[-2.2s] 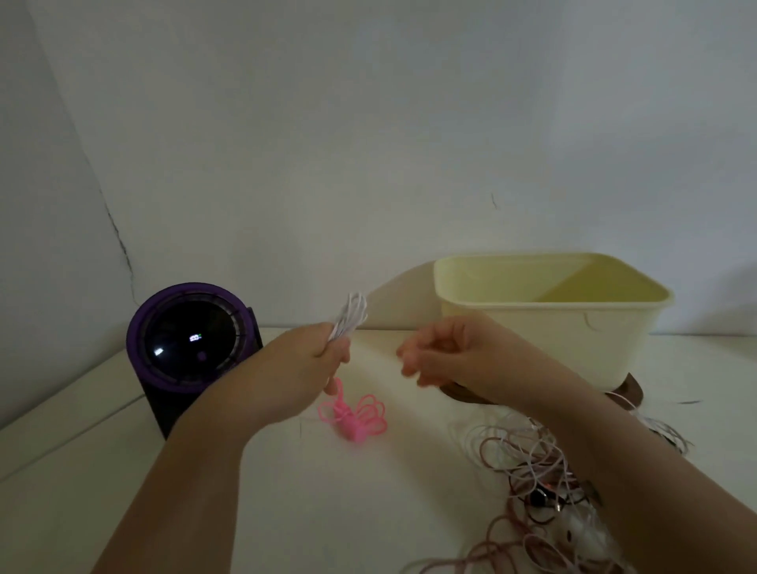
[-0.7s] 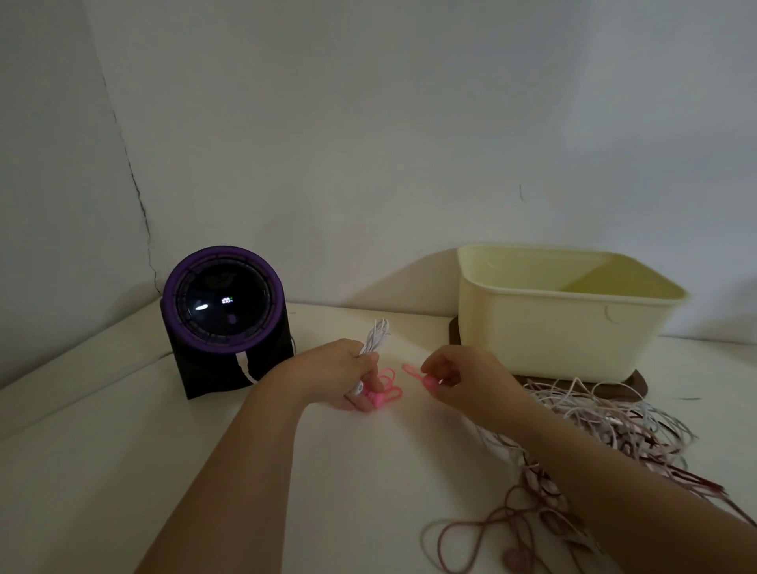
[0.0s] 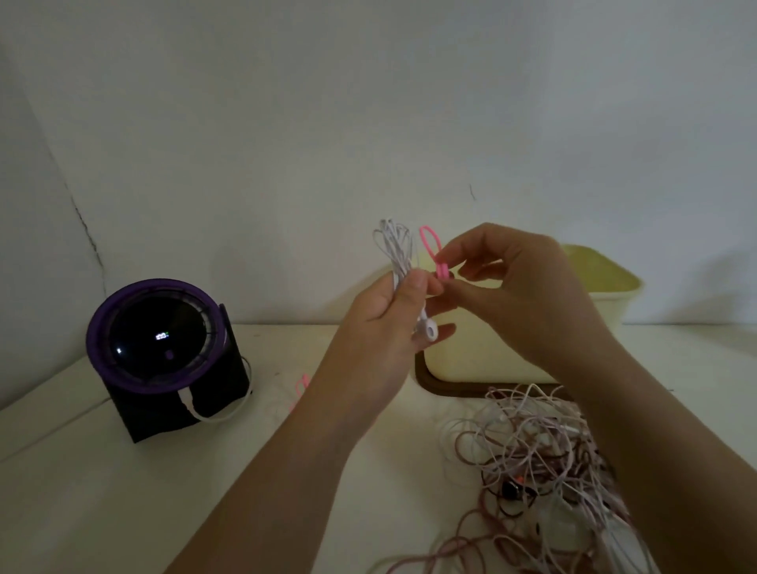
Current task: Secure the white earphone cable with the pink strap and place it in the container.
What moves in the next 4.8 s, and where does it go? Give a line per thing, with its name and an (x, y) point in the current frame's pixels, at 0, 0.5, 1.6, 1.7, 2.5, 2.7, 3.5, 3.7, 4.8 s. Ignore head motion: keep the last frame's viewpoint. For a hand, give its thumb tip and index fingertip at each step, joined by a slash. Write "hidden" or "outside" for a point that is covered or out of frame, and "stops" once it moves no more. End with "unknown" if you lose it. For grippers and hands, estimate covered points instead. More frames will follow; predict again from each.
white earphones: (405, 272) (478, 239) (449, 300) (456, 322) (482, 307) (498, 304) (482, 253) (486, 253) (487, 298)
pink strap: (435, 253) (499, 230) (530, 303) (495, 314) (503, 318) (530, 333) (468, 272) (478, 271) (487, 273)
left hand: (422, 268)/(451, 296) (490, 237)/(515, 295) (463, 300)/(465, 332) (484, 312)/(483, 349) (483, 293)/(513, 312) (496, 292)/(519, 316) (461, 248)/(478, 292) (472, 244)/(479, 292) (481, 273)/(474, 290)
right hand: (430, 281)/(435, 266) (489, 259)/(486, 249) (490, 265)/(492, 279) (463, 289)/(466, 302) (452, 273)/(488, 293) (464, 259)/(504, 288) (468, 304)/(445, 279) (484, 304)/(482, 301) (478, 272)/(489, 274)

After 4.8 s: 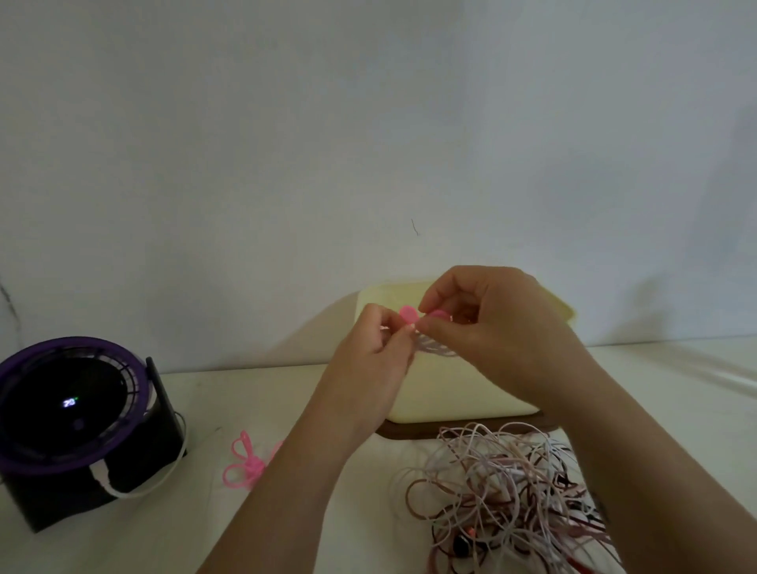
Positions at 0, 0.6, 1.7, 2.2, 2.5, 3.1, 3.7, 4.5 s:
white earphones: (423, 341) (379, 304) (388, 311) (400, 322) (383, 324) (385, 325) (415, 335) (456, 291)
pink strap: (420, 316) (392, 304) (412, 315) (418, 310) (409, 314) (404, 319) (425, 354) (462, 292)
left hand: (415, 315)/(409, 333) (376, 295)/(381, 305) (398, 297)/(422, 299) (426, 308)/(433, 307) (399, 312)/(410, 304) (395, 311)/(412, 317) (421, 338)/(424, 331) (412, 349)/(418, 321)
right hand: (409, 316)/(419, 318) (403, 310)/(405, 301) (403, 320)/(409, 320) (421, 311)/(414, 306) (404, 320)/(389, 311) (411, 313)/(396, 312) (420, 326)/(408, 284) (456, 296)/(457, 283)

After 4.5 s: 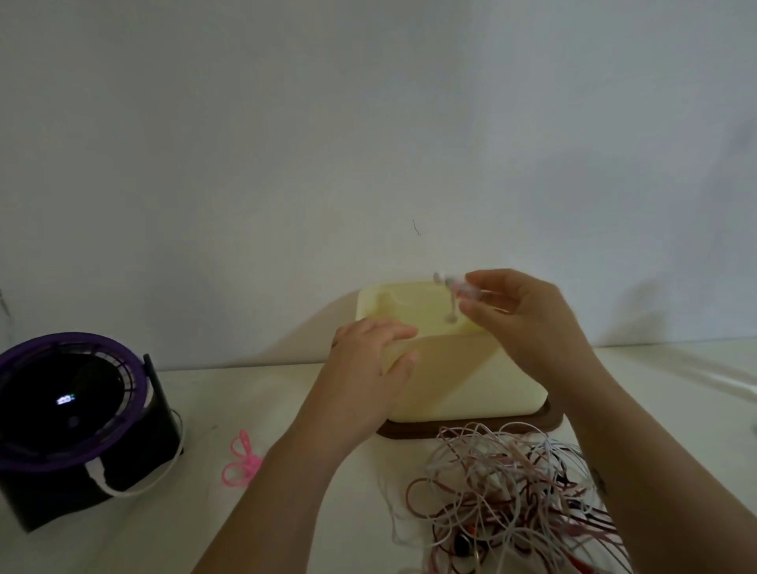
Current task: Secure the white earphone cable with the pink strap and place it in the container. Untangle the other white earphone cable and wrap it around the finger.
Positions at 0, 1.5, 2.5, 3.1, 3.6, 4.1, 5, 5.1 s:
white earphones: hidden (503, 258) (508, 157) (484, 246) (578, 42) (523, 539) (537, 396) (551, 371)
tangled bunch of earphones: (509, 503) outside outside outside outside outside outside outside
left hand: (414, 347)/(420, 320) (469, 231)/(496, 222) (319, 134)/(371, 216) (365, 139)/(412, 178) (387, 78)/(460, 122) (508, 474)/(521, 452) (469, 289)/(485, 315) (452, 274)/(470, 295)
right hand: (458, 295)/(460, 282) (503, 280)/(512, 268) (747, 141)/(735, 171) (553, 286)/(586, 306) outside (587, 446)/(571, 449) (605, 287)/(595, 293) (625, 241)/(614, 214)

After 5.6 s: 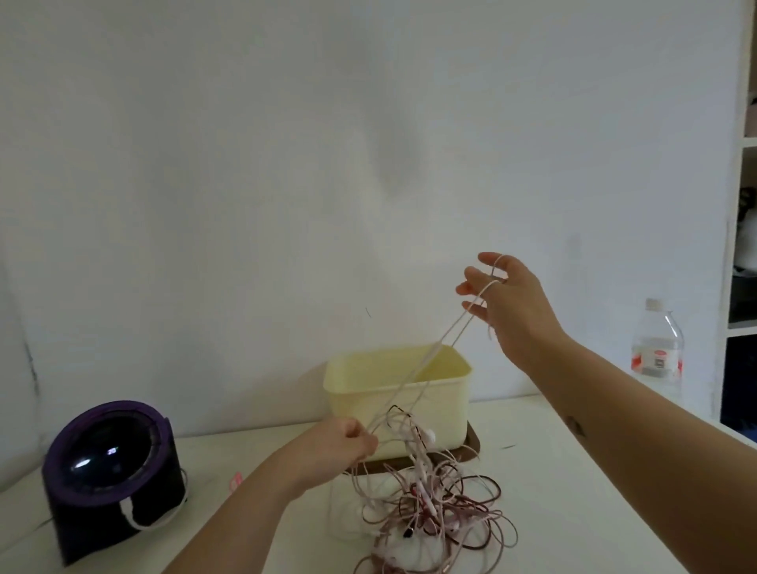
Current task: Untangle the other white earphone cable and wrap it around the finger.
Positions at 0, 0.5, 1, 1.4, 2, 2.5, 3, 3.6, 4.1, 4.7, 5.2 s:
white earphones: (426, 361) (388, 423) (434, 331) (432, 283) (441, 299) (398, 300) (308, 521) (415, 529) (417, 461) (286, 426) (276, 400)
tangled bunch of earphones: (431, 509) (427, 517) (417, 500) (417, 500) (417, 500) (417, 500) (417, 500) (474, 546) (517, 519) (486, 506) (486, 506)
left hand: (378, 437)/(370, 451) (311, 399)/(324, 401) (354, 404)/(380, 411) (428, 375)/(410, 355) (373, 339)/(380, 362) (333, 262)/(333, 267) (293, 525)/(293, 537) (414, 549)/(410, 531) (388, 424)/(399, 445) (209, 253)/(223, 261) (222, 272)/(237, 292)
right hand: (468, 267)/(472, 256) (490, 311)/(480, 317) (479, 284)/(461, 285) (475, 233)/(450, 230) (485, 213)/(472, 232) (440, 318)/(428, 330) (316, 545)/(310, 527) (442, 567)/(431, 532) (462, 452)/(461, 472) (382, 361)/(368, 369) (336, 397)/(332, 402)

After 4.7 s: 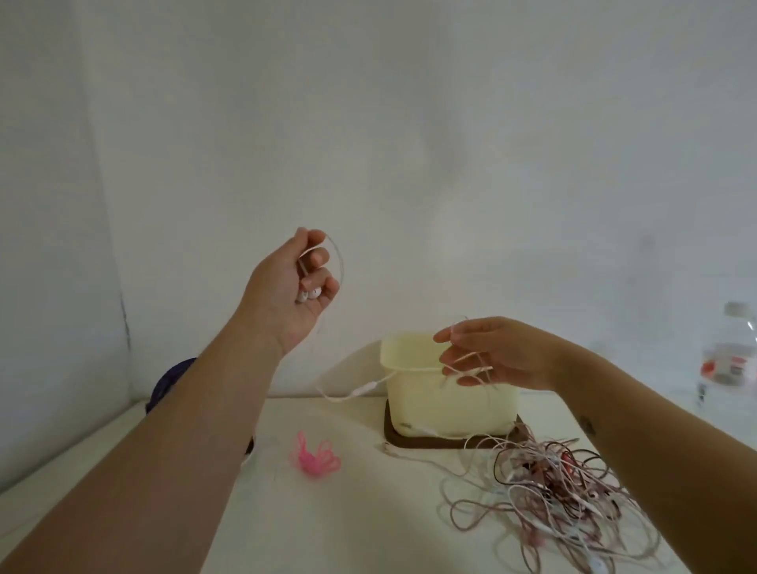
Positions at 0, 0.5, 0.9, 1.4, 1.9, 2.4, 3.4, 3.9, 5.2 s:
white earphones: (363, 388) (361, 362) (423, 362) (440, 368) (362, 378) (372, 360) (398, 372) (394, 373) (390, 372)
left hand: (306, 227)/(322, 235) (318, 245)/(334, 263) (326, 263)/(343, 284) (353, 321)/(364, 341) (324, 316)/(341, 313) (369, 344)/(383, 355) (399, 357)/(417, 374) (393, 348)/(411, 358) (389, 348)/(411, 367)
right hand: (449, 340)/(434, 346) (402, 369)/(396, 374) (392, 293)/(380, 311) (402, 294)/(398, 312) (370, 385)/(370, 409) (373, 335)/(375, 356) (401, 333)/(402, 344) (402, 332)/(404, 346) (392, 343)/(401, 358)

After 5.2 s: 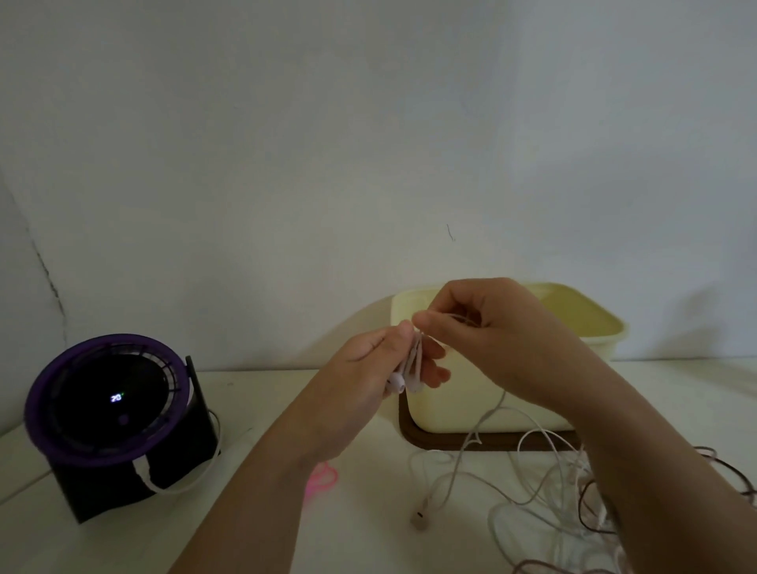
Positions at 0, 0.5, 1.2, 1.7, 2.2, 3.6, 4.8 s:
white earphones: (409, 362) (365, 319) (378, 339) (412, 351) (350, 320) (413, 350) (358, 301)
left hand: (406, 322)/(445, 351) (348, 280)/(381, 277) (371, 313)/(407, 325) (406, 311)/(443, 337) (346, 286)/(372, 291) (415, 314)/(456, 328) (335, 278)/(387, 264)
right hand: (411, 312)/(427, 338) (391, 335)/(386, 371) (402, 318)/(391, 361) (448, 264)/(437, 304) (380, 349)/(385, 380) (426, 295)/(432, 329) (378, 357)/(374, 389)

